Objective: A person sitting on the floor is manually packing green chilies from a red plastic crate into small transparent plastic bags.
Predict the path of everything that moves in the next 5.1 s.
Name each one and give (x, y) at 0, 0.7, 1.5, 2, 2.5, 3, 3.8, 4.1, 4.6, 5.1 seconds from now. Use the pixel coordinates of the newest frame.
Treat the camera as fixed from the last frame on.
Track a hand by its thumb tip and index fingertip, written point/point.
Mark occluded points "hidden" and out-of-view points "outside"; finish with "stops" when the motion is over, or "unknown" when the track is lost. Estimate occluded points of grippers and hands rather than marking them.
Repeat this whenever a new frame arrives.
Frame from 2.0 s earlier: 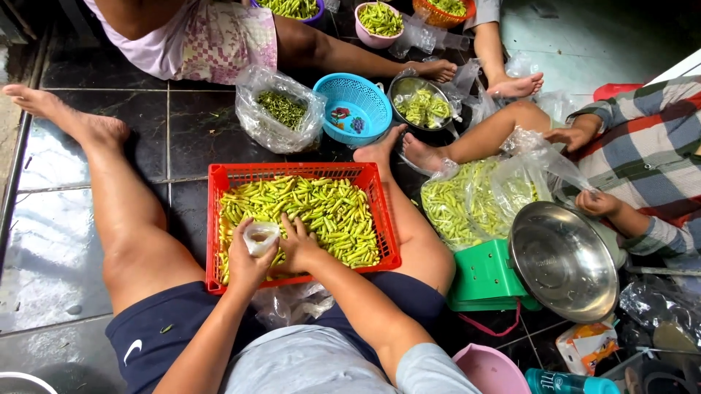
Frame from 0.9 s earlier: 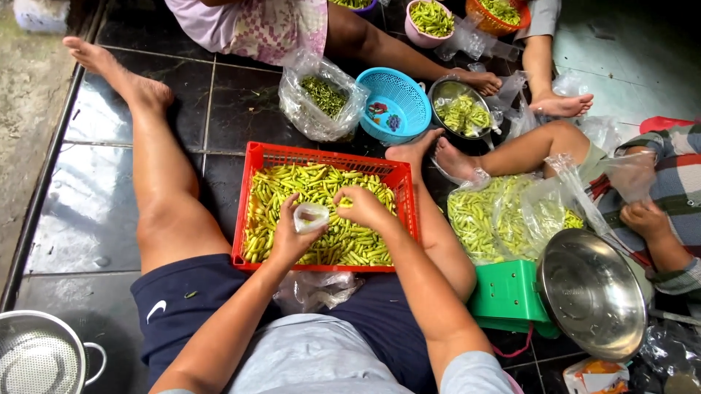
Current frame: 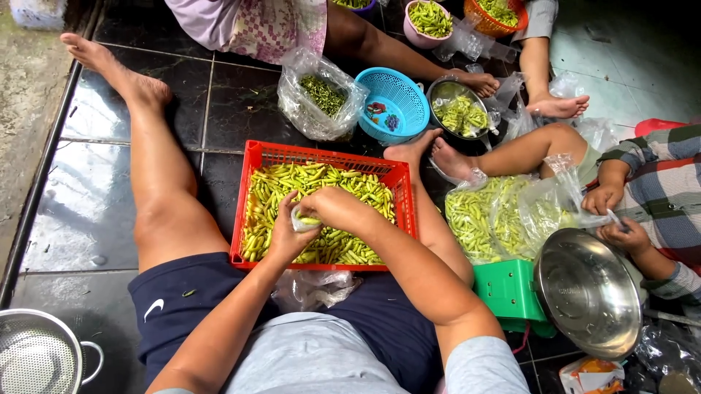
handful of green chilies: hidden hidden (347, 205) (306, 212) (299, 219) hidden hidden hidden hidden hidden
right hand: (316, 217)/(305, 216) (315, 263)/(318, 233) (343, 213)/(340, 204) (318, 219)/(300, 206) (329, 220)/(326, 211) (302, 262)/(313, 232) (319, 253)/(318, 245) (335, 248)/(329, 243) (328, 206)/(324, 203) (313, 215)/(308, 210)

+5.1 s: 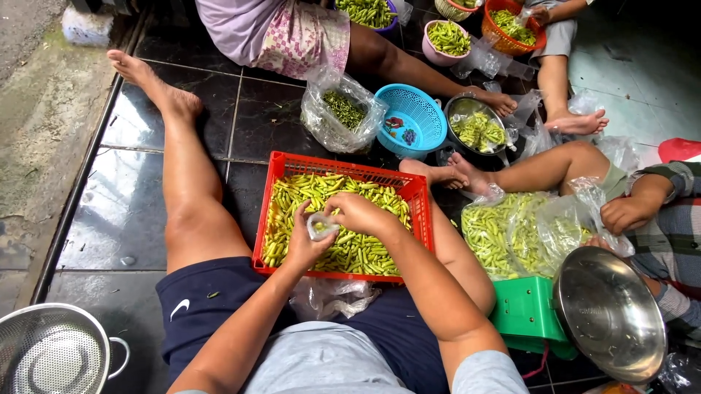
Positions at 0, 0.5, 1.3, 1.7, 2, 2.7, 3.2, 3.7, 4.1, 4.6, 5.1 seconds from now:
small clear plastic bag: (321, 227) (332, 205) (345, 207) (348, 209) (348, 190) (357, 233) (353, 245) (344, 260) (349, 275) (345, 259) (346, 254)
left hand: (338, 235)/(307, 201) (287, 210)/(312, 192) (322, 233)/(314, 222) (322, 229)/(320, 219) (318, 224)/(322, 236) (337, 249)/(349, 254) (346, 272)/(361, 242) (338, 265)/(323, 202) (331, 239)/(311, 205) (336, 269)/(345, 223) (343, 259)/(348, 230)
right hand: (333, 222)/(328, 217) (338, 192)/(332, 183) (413, 160)/(413, 151) (358, 226)/(363, 169) (338, 192)/(329, 202) (354, 249)/(358, 264) (339, 246)/(332, 239) (330, 253)/(336, 240) (336, 254)/(338, 241) (337, 268)/(348, 223) (343, 247)/(351, 253)

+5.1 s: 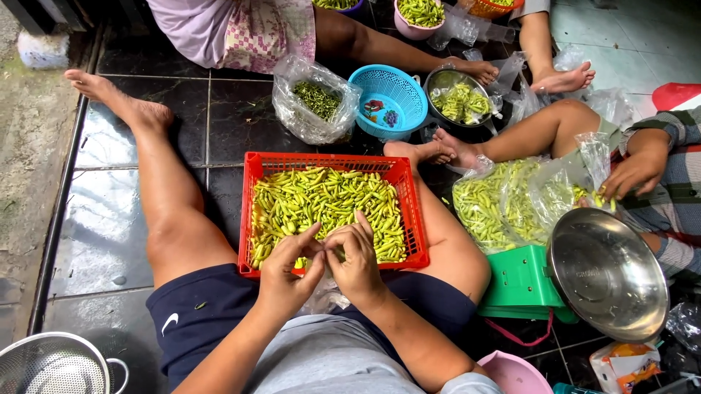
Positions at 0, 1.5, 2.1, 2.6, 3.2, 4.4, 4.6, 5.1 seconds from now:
small clear plastic bag: (324, 250) (431, 136) hidden hidden hidden hidden hidden hidden
small clear plastic bag: hidden hidden (329, 264) (323, 227) (318, 228) (283, 268) (301, 223) (312, 227)
left hand: (322, 255)/(320, 225) (298, 297)/(294, 296) (278, 238)/(277, 251) (262, 218)/(273, 223) (293, 237)/(279, 243) (218, 198)/(229, 208) (263, 213)/(273, 213) (287, 234)/(289, 221)
right hand: (322, 243)/(329, 247) (461, 140)/(443, 133) (348, 238)/(314, 233) (395, 218)/(391, 203) (389, 213)/(392, 202) (302, 278)/(300, 275) (320, 250)/(324, 249) (334, 239)/(333, 242)

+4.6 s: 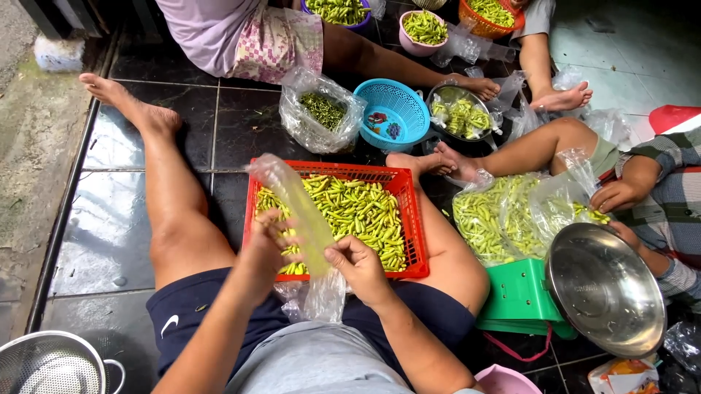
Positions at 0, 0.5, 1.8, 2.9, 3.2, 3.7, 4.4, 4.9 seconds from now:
small clear plastic bag: (307, 228) (318, 232) (327, 243) (297, 242) (305, 254) (310, 245) (328, 253) (337, 262)
left hand: (270, 217)/(280, 216) (292, 237)/(295, 225) (319, 247)/(325, 250) (321, 256)/(318, 237) (304, 244)/(304, 261) (313, 249)/(311, 255) (334, 274)/(324, 256) (330, 271)/(332, 249)
right hand: (325, 254)/(328, 254) (339, 244)/(338, 247) (345, 230)/(344, 239) (324, 264)/(322, 248) (332, 252)/(330, 257) (326, 265)/(333, 243) (341, 251)/(342, 252) (343, 259)/(349, 247)

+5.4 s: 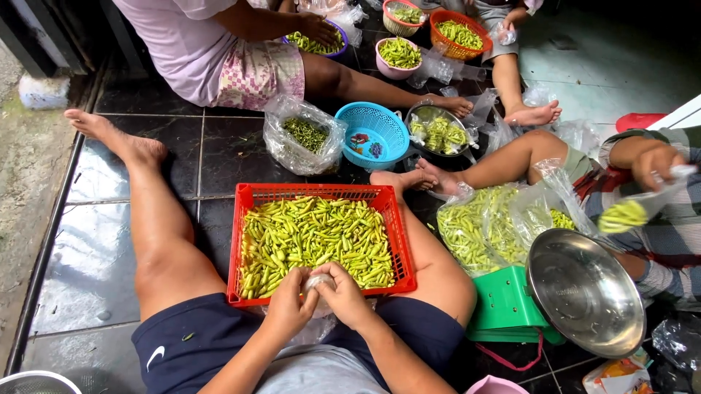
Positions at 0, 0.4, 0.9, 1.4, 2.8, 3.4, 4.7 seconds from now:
small clear plastic bag: (319, 285) (319, 281) (312, 280) (306, 278) (292, 250) (302, 248) (295, 246)
handful of green chilies: hidden hidden hidden hidden hidden (333, 241) (297, 240)
left hand: (314, 291)/(310, 275) (309, 295)/(314, 275) (304, 281)/(299, 281) (323, 296)/(311, 250) (310, 257)/(287, 232) (320, 258)/(298, 230) (316, 254)/(290, 230)
right hand: (320, 287)/(313, 276) (335, 281)/(324, 261) (315, 289)/(311, 279) (309, 282)/(311, 271) (312, 263)/(331, 242) (331, 253)/(328, 241) (308, 236)/(292, 234)

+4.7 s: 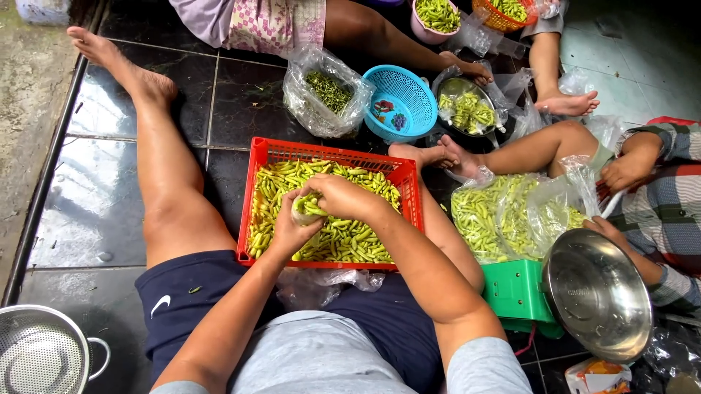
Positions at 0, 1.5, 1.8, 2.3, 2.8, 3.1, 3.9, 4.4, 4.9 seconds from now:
small clear plastic bag: (306, 210) (316, 206) (318, 202) (303, 211) (306, 227) stops
green chili: hidden hidden hidden hidden hidden hidden hidden (331, 211) (300, 219)
left hand: (327, 221)/(302, 192) (315, 213)/(305, 205) (311, 205)/(309, 200) (283, 202)/(282, 193) (300, 222)/(295, 207) (304, 224)/(298, 218) (299, 220)/(297, 219) (298, 217)/(293, 215) (296, 215)/(294, 214)
right hand: (323, 202)/(307, 198) (319, 201)/(323, 195) (324, 199)/(323, 187) (317, 208)/(317, 204) (311, 227)/(315, 209) (318, 220)/(318, 214) (325, 248)/(325, 229) (326, 219)/(325, 211) (323, 226)/(317, 228)

